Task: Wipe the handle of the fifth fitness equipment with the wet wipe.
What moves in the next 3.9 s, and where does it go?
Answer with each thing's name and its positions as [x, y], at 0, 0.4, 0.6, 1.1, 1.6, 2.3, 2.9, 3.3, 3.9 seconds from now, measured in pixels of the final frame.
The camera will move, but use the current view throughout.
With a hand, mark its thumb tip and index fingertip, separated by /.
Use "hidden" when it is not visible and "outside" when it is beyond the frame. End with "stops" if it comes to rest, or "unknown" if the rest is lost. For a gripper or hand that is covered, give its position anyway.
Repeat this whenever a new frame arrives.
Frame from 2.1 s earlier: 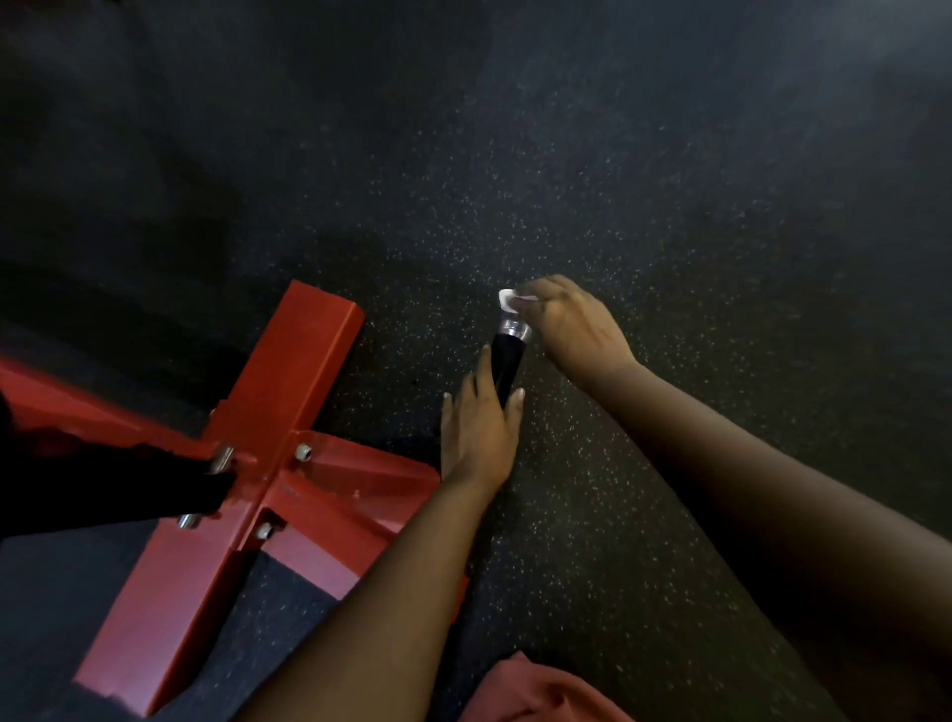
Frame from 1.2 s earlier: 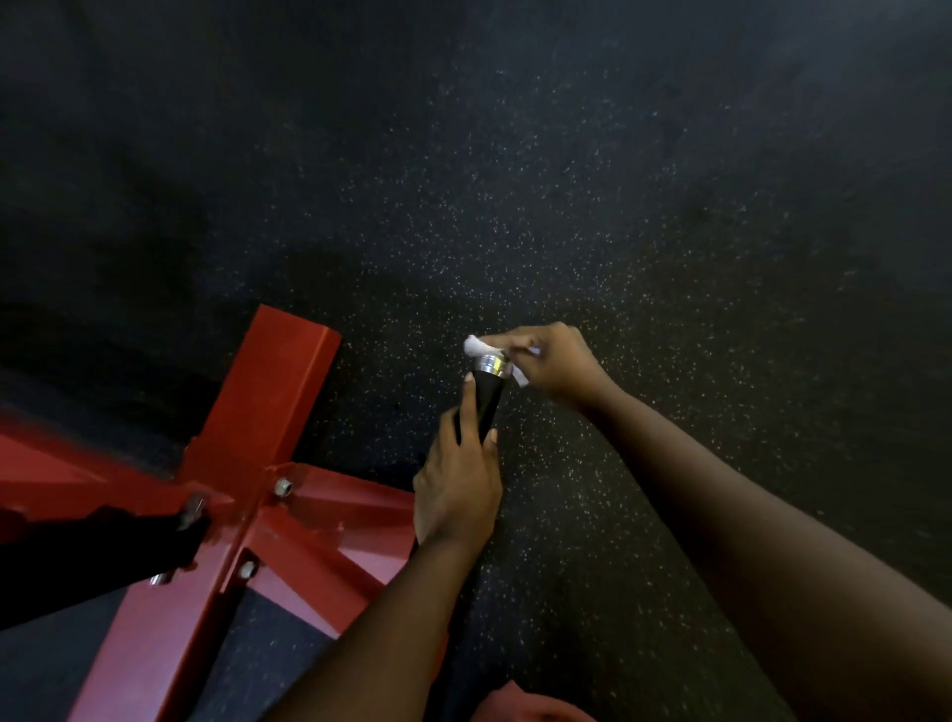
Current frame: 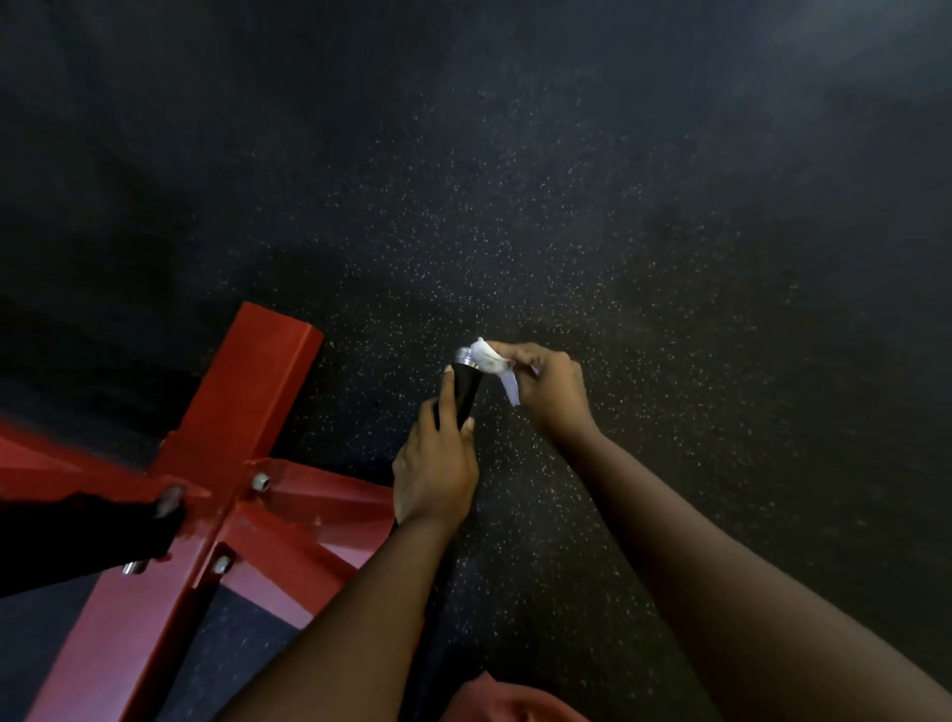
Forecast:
white wet wipe: [494, 363] [604, 538] hidden hidden hidden hidden hidden hidden hidden
left hand: [468, 415]/[441, 360] [480, 527]/[451, 460] outside unknown
right hand: [510, 365]/[493, 345] [609, 540]/[585, 503] unknown

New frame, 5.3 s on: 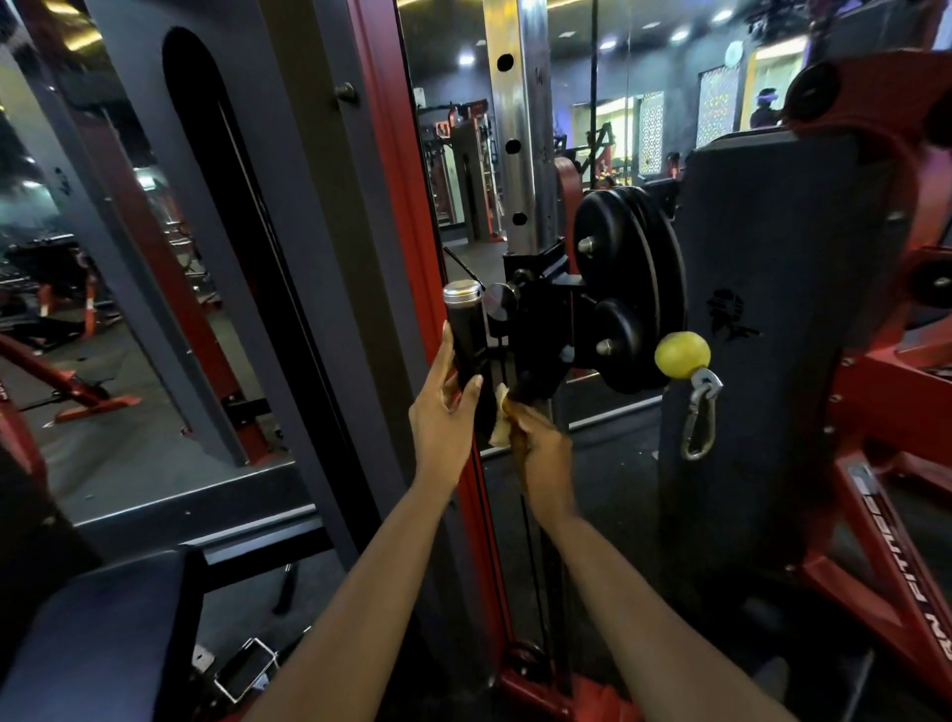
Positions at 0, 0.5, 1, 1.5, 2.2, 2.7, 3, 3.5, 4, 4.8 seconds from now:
white wet wipe: [501, 417] [503, 399] [515, 383] [537, 401] [517, 426] [451, 343] [465, 417] [506, 322] [501, 405] [514, 394]
left hand: [479, 384]/[440, 329] [484, 406]/[440, 345] [484, 407]/[440, 345] [482, 406]/[437, 347] [483, 405]/[434, 345] [444, 392]/[444, 360] [443, 396]/[445, 373] [481, 396]/[455, 363] stops
right hand: [512, 417]/[497, 401] [519, 419]/[503, 409] [529, 399]/[514, 402] [537, 417]/[537, 399] [516, 435]/[511, 418] [457, 357]/[452, 329] [481, 440]/[466, 413] [519, 325]/[511, 296] [505, 410]/[493, 382] [527, 406]/[510, 386]

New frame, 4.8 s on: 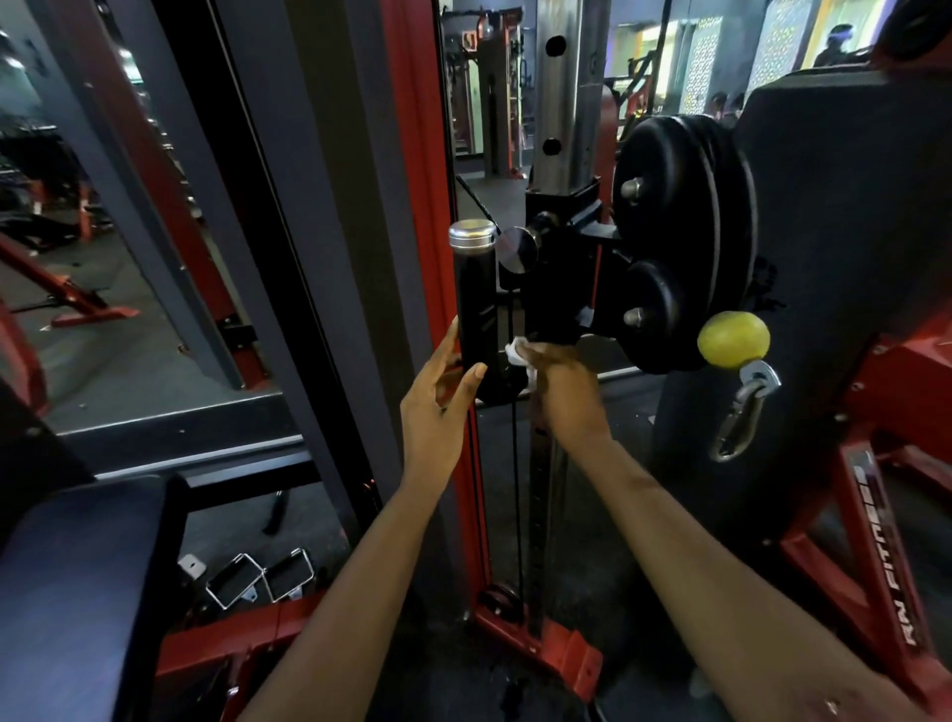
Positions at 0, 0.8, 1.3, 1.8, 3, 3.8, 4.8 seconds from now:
white wet wipe: [521, 359] [487, 418] [445, 267] [447, 395] [474, 355] [553, 347] [530, 356]
left hand: [480, 366]/[451, 318] [451, 350]/[488, 339] [443, 332]/[475, 335] [438, 331]/[481, 342] [450, 354]/[486, 341] [484, 383]/[487, 340] [489, 383]/[486, 344]
right hand: [534, 373]/[518, 348] [495, 406]/[500, 393] [447, 293]/[454, 249] [442, 404]/[460, 376] [466, 381]/[480, 351] [545, 341]/[540, 356] [529, 372]/[524, 355]

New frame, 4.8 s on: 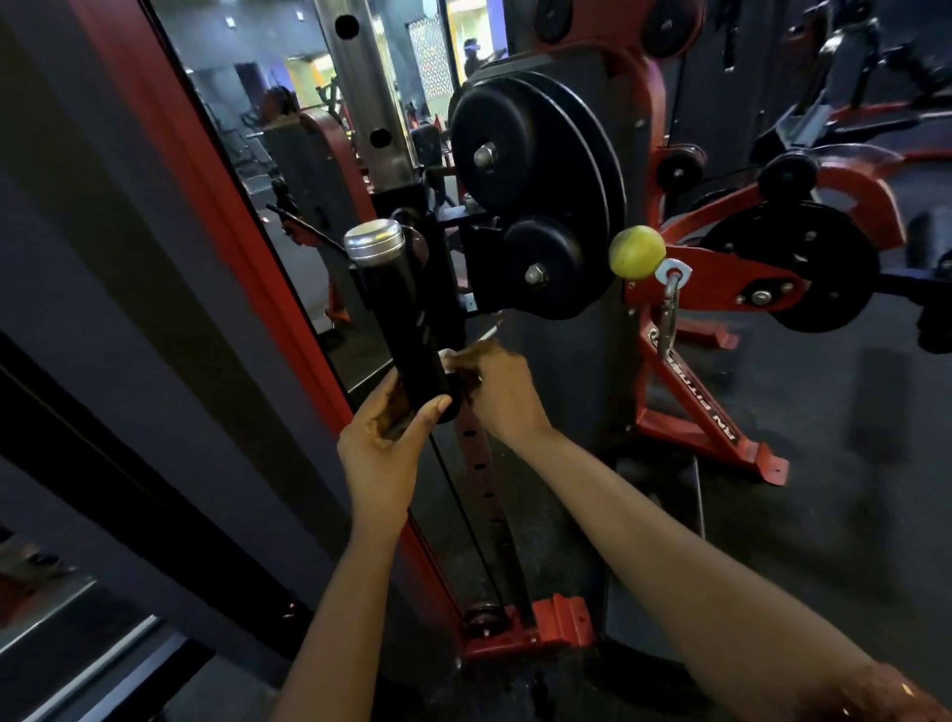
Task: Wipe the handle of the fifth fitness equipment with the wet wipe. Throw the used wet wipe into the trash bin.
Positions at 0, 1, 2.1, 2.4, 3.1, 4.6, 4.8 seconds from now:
white wet wipe: [452, 356] outside hidden hidden hidden hidden hidden
left hand: [449, 396]/[410, 363] outside/[826, 721] unknown
right hand: [461, 372]/[444, 359] outside unknown

